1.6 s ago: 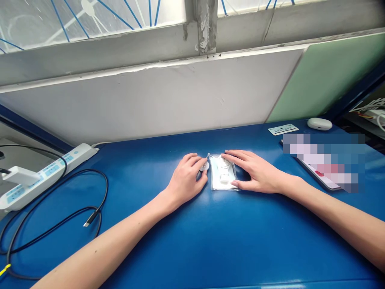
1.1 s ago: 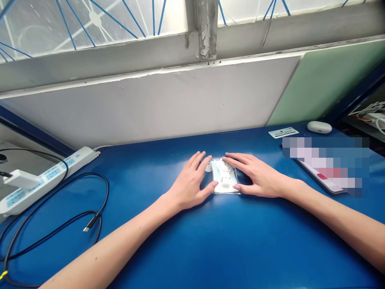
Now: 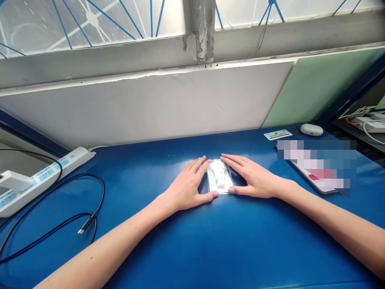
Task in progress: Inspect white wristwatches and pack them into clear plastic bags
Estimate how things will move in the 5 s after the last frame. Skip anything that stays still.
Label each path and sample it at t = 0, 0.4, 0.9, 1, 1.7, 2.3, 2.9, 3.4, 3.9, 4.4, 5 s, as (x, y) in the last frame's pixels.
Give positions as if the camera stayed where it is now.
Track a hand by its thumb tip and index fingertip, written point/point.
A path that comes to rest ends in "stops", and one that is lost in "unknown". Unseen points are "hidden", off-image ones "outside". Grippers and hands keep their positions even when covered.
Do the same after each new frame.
left hand: (216, 194)/(211, 162) (216, 192)/(208, 160) (209, 179)/(208, 166) (208, 178)/(209, 169) (209, 180)/(211, 169) (210, 182)/(212, 174) (217, 195)/(211, 160) (217, 195)/(211, 160) (215, 189)/(209, 164) stops
right hand: (230, 191)/(221, 158) (230, 191)/(221, 158) (230, 191)/(221, 159) (230, 190)/(221, 158) (229, 187)/(222, 156) (230, 190)/(221, 159) (229, 192)/(221, 159) (230, 188)/(221, 159) (231, 178)/(224, 161) stops

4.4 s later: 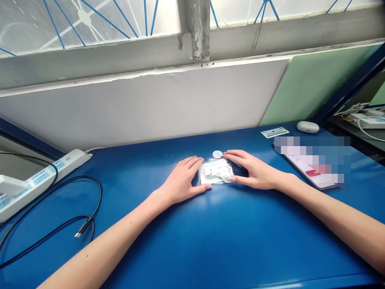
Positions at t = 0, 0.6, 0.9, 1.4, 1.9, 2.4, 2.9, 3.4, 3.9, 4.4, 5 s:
left hand: (211, 188)/(207, 161) (211, 188)/(207, 162) (209, 186)/(205, 161) (209, 182)/(205, 163) (205, 176)/(207, 168) (205, 183)/(206, 158) (205, 186)/(205, 165) (205, 184)/(204, 161) (205, 182)/(202, 160) stops
right hand: (231, 180)/(222, 156) (230, 179)/(221, 156) (233, 176)/(222, 155) (235, 168)/(222, 161) (232, 168)/(225, 163) (232, 166)/(226, 155) (229, 179)/(223, 158) stops

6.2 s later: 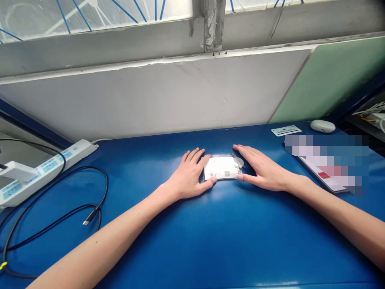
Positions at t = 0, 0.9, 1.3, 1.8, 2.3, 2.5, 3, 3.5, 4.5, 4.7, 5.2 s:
right hand: (236, 176)/(233, 148) (237, 168)/(226, 154) (238, 167)/(226, 152) (241, 166)/(226, 152) (239, 164)/(232, 165) (238, 165)/(231, 161) (235, 171)/(230, 167) (233, 174)/(231, 170) (235, 171)/(233, 166) stops

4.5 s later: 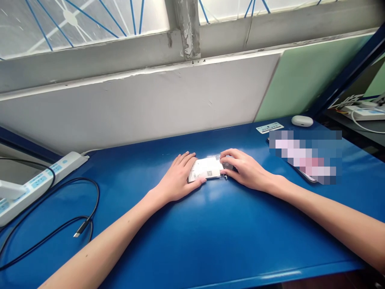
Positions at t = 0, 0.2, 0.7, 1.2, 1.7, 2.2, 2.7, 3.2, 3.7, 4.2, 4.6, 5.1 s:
clear plastic bag with white label and round tag: (208, 168) (207, 168) (207, 169) (206, 169) (206, 168) (206, 172) (207, 170) (207, 171) (207, 171) (204, 173) (218, 169) (218, 169)
white wristwatch: hidden hidden hidden hidden (223, 166) (225, 168) (227, 164) (229, 166) (234, 145) (227, 156) (221, 167) (217, 128)
left hand: (204, 181)/(200, 162) (205, 181)/(199, 161) (205, 181)/(199, 162) (205, 181)/(198, 162) (204, 180)/(198, 161) (205, 184)/(200, 162) (205, 183)/(199, 163) (205, 185)/(199, 164) (205, 185)/(198, 164) (200, 173)/(195, 152) (207, 178)/(209, 177) (213, 163)/(217, 175)
right hand: (222, 171)/(220, 167) (222, 171)/(219, 168) (223, 170)/(219, 166) (226, 168)/(221, 165) (228, 167)/(223, 162) (223, 175)/(221, 167) (228, 169)/(227, 161) (226, 173)/(222, 167) (239, 148)/(232, 143) (232, 159)/(222, 151) (227, 170)/(216, 165) (206, 131)/(211, 135)

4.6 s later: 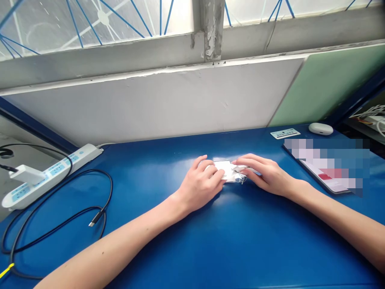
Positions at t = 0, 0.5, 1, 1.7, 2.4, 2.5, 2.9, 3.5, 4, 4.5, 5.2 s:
white wristwatch: (237, 168) (239, 127) (221, 140) (221, 139) (220, 143) (220, 143) (220, 142) (220, 141) (219, 141) (220, 141) (223, 141)
left hand: (223, 179)/(223, 177) (233, 162)/(235, 175) (230, 155)/(236, 166) (230, 157)/(238, 167) (229, 160)/(242, 167) (229, 160)/(241, 167) (232, 159)/(240, 167) (229, 158)/(238, 167) (230, 159)/(238, 168) (229, 158)/(236, 168) (228, 156)/(236, 164)
right hand: (243, 172)/(233, 166) (228, 130)/(231, 135) (218, 131)/(206, 137) (219, 129)/(204, 135) (216, 132)/(205, 140) (215, 133)/(204, 141) (217, 132)/(205, 139) (217, 131)/(205, 139) (216, 132)/(204, 139) (218, 129)/(204, 137) (218, 127)/(215, 137)

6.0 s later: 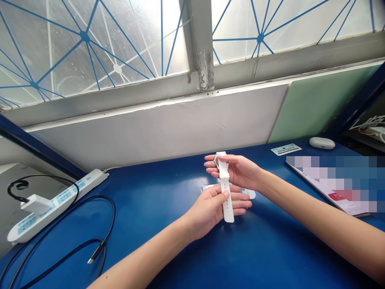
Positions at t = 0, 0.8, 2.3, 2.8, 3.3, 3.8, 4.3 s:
clear plastic bag with white label and round tag: (241, 192) (241, 192) (241, 192) (241, 192) (241, 192) (241, 192) (229, 197)
white wristwatch: (223, 165) (222, 166) (220, 165) (221, 170) (222, 167) (236, 191) (247, 187)
left hand: (235, 189)/(241, 191) (236, 190)/(241, 192) (231, 182)/(229, 177) (229, 180)/(237, 191) (226, 176)/(231, 183) (229, 198)/(234, 198) (233, 211)/(226, 185)
right hand: (217, 159)/(208, 158) (220, 151)/(207, 159) (220, 148)/(212, 153) (218, 151)/(210, 161) (221, 152)/(214, 156) (241, 187)/(235, 187) (257, 185)/(251, 183)

